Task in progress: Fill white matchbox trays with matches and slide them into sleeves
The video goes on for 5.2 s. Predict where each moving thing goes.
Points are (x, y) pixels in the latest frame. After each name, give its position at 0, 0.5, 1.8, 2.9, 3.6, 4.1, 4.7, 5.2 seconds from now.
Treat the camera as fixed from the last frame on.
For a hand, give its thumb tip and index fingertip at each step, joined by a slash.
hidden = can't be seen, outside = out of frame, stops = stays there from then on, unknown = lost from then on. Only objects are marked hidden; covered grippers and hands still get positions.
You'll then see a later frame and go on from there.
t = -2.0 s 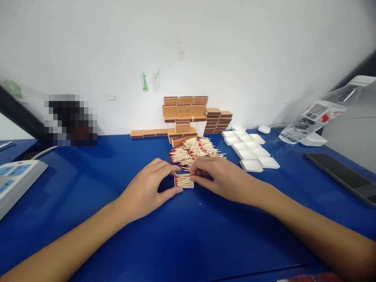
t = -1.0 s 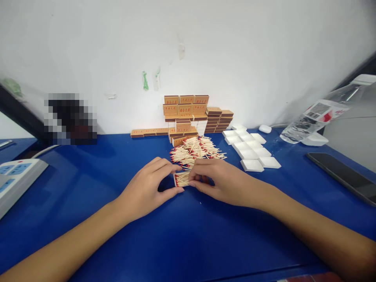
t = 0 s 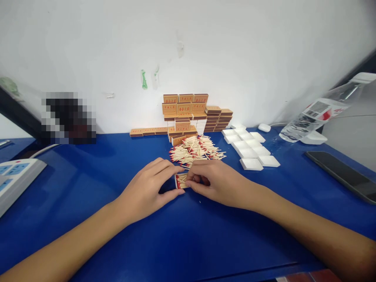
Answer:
red-tipped match: hidden hidden hidden hidden hidden (186, 169) (182, 182) hidden
right hand: (188, 183)/(192, 187) (192, 179)/(194, 183) (192, 184)/(190, 188) (195, 184)/(186, 189) (201, 177)/(190, 183) (192, 169)/(194, 172) (187, 179)/(189, 183) (191, 180)/(192, 185)

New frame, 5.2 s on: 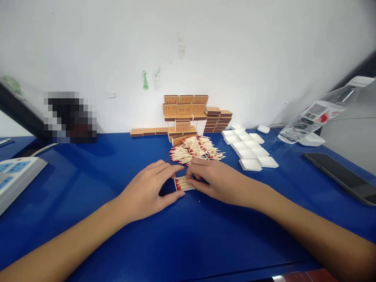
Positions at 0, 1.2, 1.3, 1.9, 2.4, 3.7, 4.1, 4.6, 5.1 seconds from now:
few red-tipped matches: hidden hidden hidden (199, 167) (201, 167) (187, 179) (186, 180) (185, 180) hidden
left hand: (183, 191)/(185, 172) (183, 191)/(185, 171) (183, 191)/(185, 171) (182, 189)/(184, 171) (182, 190)/(185, 170) (185, 193)/(183, 176) (180, 185)/(180, 186) (183, 186)/(183, 187) (183, 190)/(183, 181)
right hand: (191, 180)/(192, 184) (194, 166)/(201, 167) (193, 166)/(199, 167) (202, 168)/(205, 169) (209, 166)/(211, 167) (198, 180)/(201, 181) (197, 182)/(199, 185) (193, 179)/(190, 181) (192, 182)/(195, 185)

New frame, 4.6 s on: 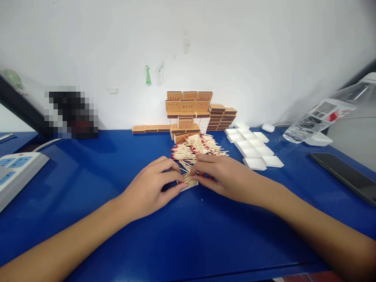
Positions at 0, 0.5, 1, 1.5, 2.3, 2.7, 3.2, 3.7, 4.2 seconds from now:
left hand: (186, 184)/(185, 186) (185, 188)/(185, 179) (185, 189)/(182, 185) (185, 188)/(184, 179) (184, 197)/(190, 181) (183, 196)/(190, 179) (182, 192)/(188, 175) stops
right hand: (196, 177)/(192, 180) (194, 181)/(197, 183) (195, 177)/(191, 179) (196, 176)/(191, 179) (191, 172)/(195, 172) (190, 171)/(194, 171) (201, 174)/(201, 171) (200, 174)/(204, 175) (203, 175)/(207, 176)

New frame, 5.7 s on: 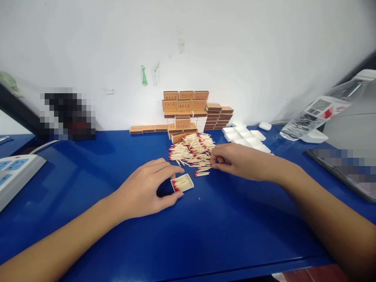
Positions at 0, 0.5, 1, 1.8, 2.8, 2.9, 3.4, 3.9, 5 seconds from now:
small bunch of red-tipped matches: (202, 172) (202, 172) (200, 172) (200, 172) (186, 182) (185, 182) (184, 182) hidden hidden
right hand: (215, 165)/(219, 167) (212, 166)/(216, 169) (203, 174)/(209, 174) (205, 176)/(210, 177) (186, 185)/(189, 185) (189, 184)/(189, 181) (190, 180)/(194, 182) (190, 178)/(191, 180) (191, 176)/(196, 178)

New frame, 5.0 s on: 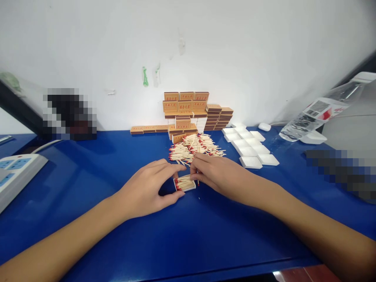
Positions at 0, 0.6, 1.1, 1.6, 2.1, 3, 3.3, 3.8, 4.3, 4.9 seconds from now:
red-tipped match: (198, 180) (198, 181) (197, 177) (197, 173) (197, 177) (199, 176) (197, 174) (184, 175) hidden hidden
left hand: (182, 190)/(186, 171) (182, 190)/(184, 181) (181, 191)/(183, 178) (181, 190)/(184, 174) (181, 190)/(184, 174) (179, 188)/(184, 170) (179, 189)/(184, 170) (180, 189)/(185, 168) (182, 190)/(183, 185) (182, 190)/(183, 185)
right hand: (191, 176)/(196, 178) (191, 175)/(196, 177) (190, 173)/(192, 175) (188, 177)/(190, 179) (189, 178)/(187, 181) (202, 171)/(206, 174) (199, 176)/(203, 177) (191, 175)/(194, 178) (194, 175)/(195, 177) (201, 170)/(207, 172)

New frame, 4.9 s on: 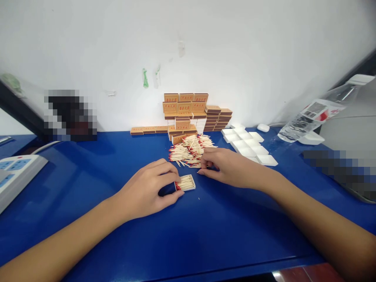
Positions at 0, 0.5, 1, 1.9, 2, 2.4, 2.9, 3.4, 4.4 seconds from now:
red-tipped match: hidden hidden (205, 178) (185, 177) (184, 177) hidden hidden hidden hidden
left hand: (182, 190)/(183, 186) (182, 192)/(185, 184) (182, 192)/(187, 181) (181, 190)/(185, 170) stops
right hand: (201, 171)/(207, 172) (202, 172)/(202, 172) (207, 174)/(206, 177) (192, 174)/(192, 176) (192, 175)/(192, 177) (190, 176)/(192, 179) (201, 164)/(203, 167) (198, 167)/(202, 170) (201, 167)/(206, 170)

